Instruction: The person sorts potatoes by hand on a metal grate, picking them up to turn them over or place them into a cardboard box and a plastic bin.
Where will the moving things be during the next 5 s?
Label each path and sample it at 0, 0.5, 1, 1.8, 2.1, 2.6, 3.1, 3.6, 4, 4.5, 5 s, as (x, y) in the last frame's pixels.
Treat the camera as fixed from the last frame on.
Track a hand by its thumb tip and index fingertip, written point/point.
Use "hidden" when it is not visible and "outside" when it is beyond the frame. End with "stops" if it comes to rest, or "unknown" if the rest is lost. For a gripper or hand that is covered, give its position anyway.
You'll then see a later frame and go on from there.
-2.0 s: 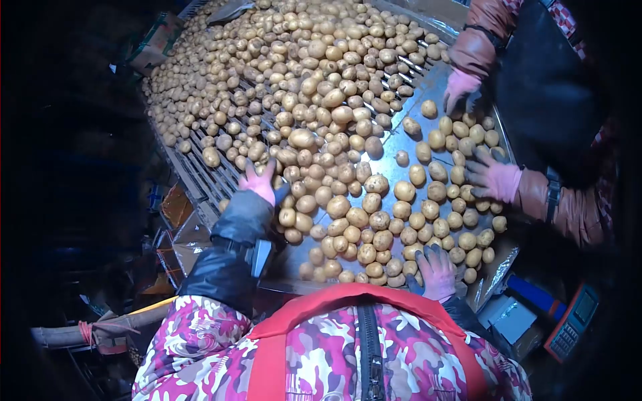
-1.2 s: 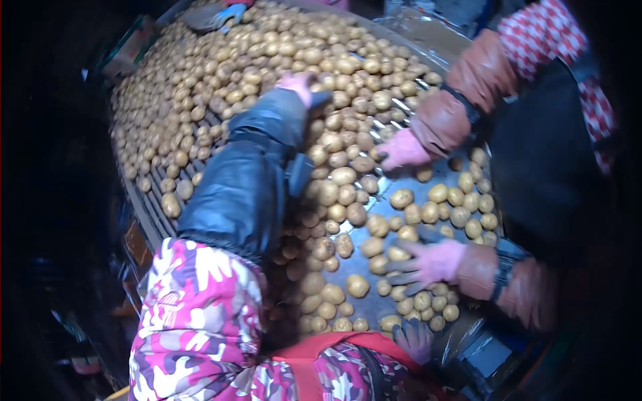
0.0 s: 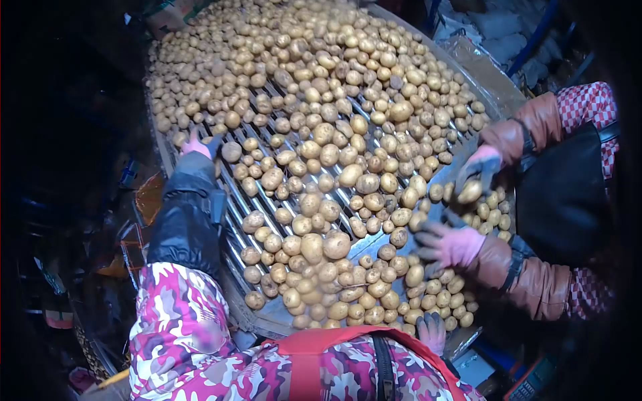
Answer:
large oval yellow potato: (312, 248) (312, 248) (312, 248) (331, 285) (324, 338) (223, 353) hidden hidden hidden hidden hidden
large round brownish potato: (336, 245) (336, 245) (336, 245) (357, 252) (353, 314) (352, 291) (313, 296) outside (121, 225) hidden hidden
left hand: (221, 137)/(197, 126) (252, 165)/(236, 154) (259, 221)/(243, 208) (362, 281)/(367, 265) (348, 349)/(363, 326) (198, 346)/(214, 340) (165, 314)/(169, 298) (216, 326)/(202, 309) (215, 323)/(208, 312) (227, 333)/(226, 331) (292, 321)/(282, 299)
right hand: (405, 340)/(419, 319) (405, 339)/(419, 318) (407, 340)/(420, 321) (409, 339)/(425, 321) (365, 343)/(386, 311) (347, 282)/(337, 281) (321, 289)/(292, 283) unknown

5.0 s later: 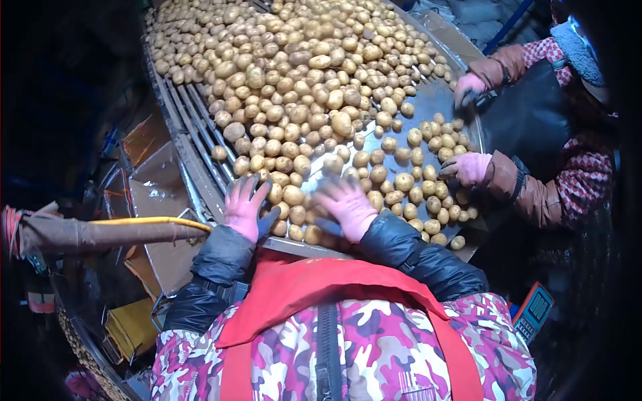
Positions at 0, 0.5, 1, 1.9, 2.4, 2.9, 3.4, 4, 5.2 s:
oval yellow potato: hidden hidden hidden (275, 112) (172, 121) (200, 153) (113, 241) hidden hidden
small yellow potato: hidden hidden hidden (265, 92) (156, 107) hidden hidden hidden hidden
oval tan potato: hidden hidden hidden hidden hidden hidden hidden (242, 186) (206, 260)
left hand: (275, 212)/(267, 185) (269, 205)/(247, 175) (267, 205)/(253, 184) (265, 203)/(255, 181) (262, 205)/(254, 184) (263, 200)/(262, 190) (249, 210)/(249, 205) (240, 182)/(240, 170) (189, 239)/(211, 242)
right hand: (323, 213)/(322, 188) (322, 128)/(324, 110) (254, 80)/(248, 74) (269, 88)/(261, 98) (170, 126)/(169, 114) (199, 151)/(191, 154) (137, 178)/(138, 179) (339, 195)/(343, 168) (264, 179)/(254, 159)

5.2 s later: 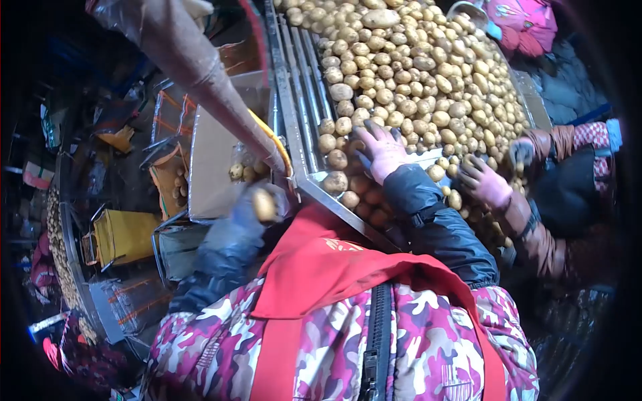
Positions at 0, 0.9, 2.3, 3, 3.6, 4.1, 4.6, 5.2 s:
large potato with a dark blemish: hidden hidden hidden (408, 151) (404, 150) (400, 165) (397, 175) (322, 189)
left hand: (258, 176)/(277, 189) (360, 184)/(359, 157) (359, 182)/(358, 162) (393, 167)/(387, 143) (400, 173)/(391, 129) (407, 182)/(400, 148) (399, 153)/(403, 157) (314, 173)/(333, 179)
right hand: (360, 153)/(358, 129) (434, 145)/(446, 124) (382, 103)/(396, 92) (413, 168)/(420, 140) (408, 171)/(414, 136) (414, 141)/(403, 150) (411, 144)/(396, 157) (404, 172)/(412, 154)

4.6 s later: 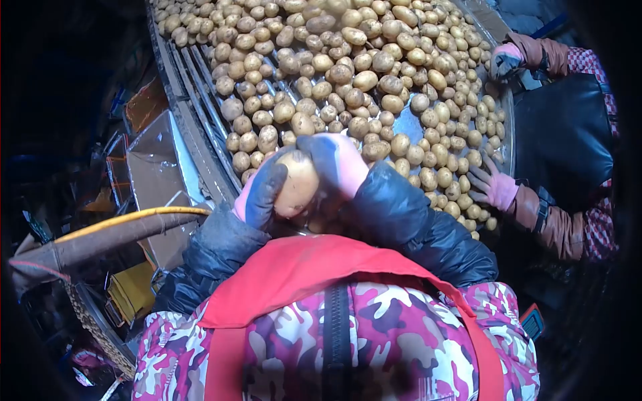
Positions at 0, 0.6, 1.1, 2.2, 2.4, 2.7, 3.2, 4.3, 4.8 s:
large potato with a dark blemish: (295, 183) (234, 219) (114, 209) hidden hidden hidden hidden hidden hidden
left hand: (275, 163)/(303, 154) (218, 208)/(243, 204) (110, 231)/(114, 215) (276, 192)/(267, 165) (274, 191)/(265, 162) (276, 192)/(266, 161) (273, 195)/(266, 169) (273, 193)/(264, 166) (277, 190)/(271, 160)
right hand: (298, 139)/(293, 159) (327, 161)/(332, 135) (331, 157)/(334, 133) (386, 140)/(397, 114) (370, 77)/(380, 46) (316, 20)/outside (226, 124)/(215, 88) (264, 155)/(266, 113) (347, 161)/(350, 126)

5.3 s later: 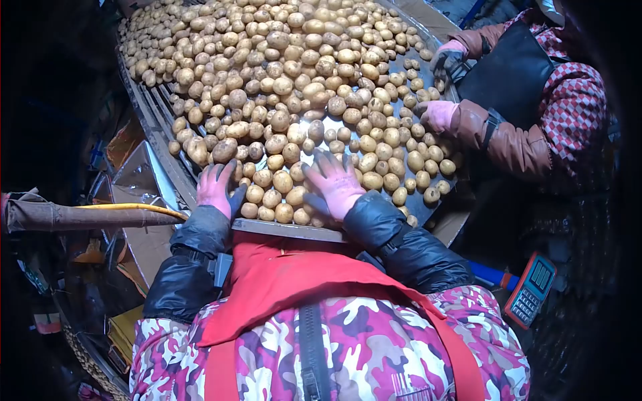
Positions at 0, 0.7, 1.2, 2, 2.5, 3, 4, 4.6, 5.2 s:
brownish potato: hidden hidden hidden hidden (320, 76) (108, 37) hidden hidden hidden
left hand: (243, 188)/(233, 163) (242, 187)/(232, 162) (241, 188)/(229, 162) (239, 183)/(228, 159) (240, 185)/(227, 162) (231, 187)/(231, 167) (239, 182)/(228, 164) (236, 183)/(226, 164) (220, 206)/(216, 183)
right hand: (308, 198)/(306, 169) (242, 126)/(234, 102) (310, 97)/(324, 66) (305, 77)/(309, 51) (308, 77)/(326, 68) (100, 71)/(83, 41) (266, 77)/(260, 85) (218, 127)/(212, 110) (219, 209)/(220, 195)

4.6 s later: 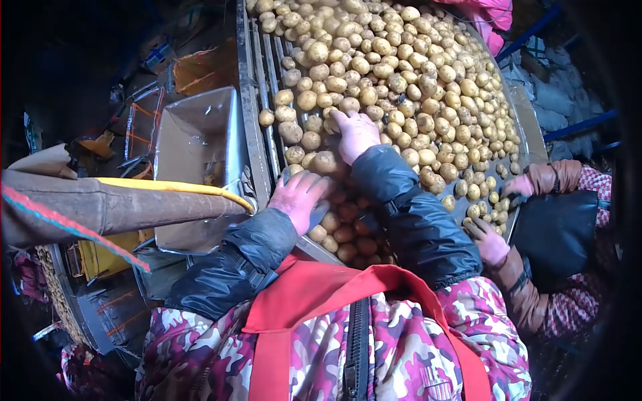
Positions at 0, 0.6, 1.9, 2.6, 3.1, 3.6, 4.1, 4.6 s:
small round potato: hidden hidden hidden hidden hidden hidden (433, 247) (369, 237)
left hand: (325, 207)/(325, 182) (301, 225)/(316, 207) (315, 229)/(325, 212) (315, 226)/(322, 202) (324, 221)/(328, 202) (324, 219)/(327, 201) (352, 141)/(353, 128) (372, 237)/(383, 225)
right hand: (333, 136)/(334, 113) (305, 234)/(308, 215) (321, 222)/(317, 194) (300, 176)/(301, 145) (409, 226)/(414, 216) (388, 187)/(396, 171) (443, 248)/(419, 236) (418, 220)/(420, 212)

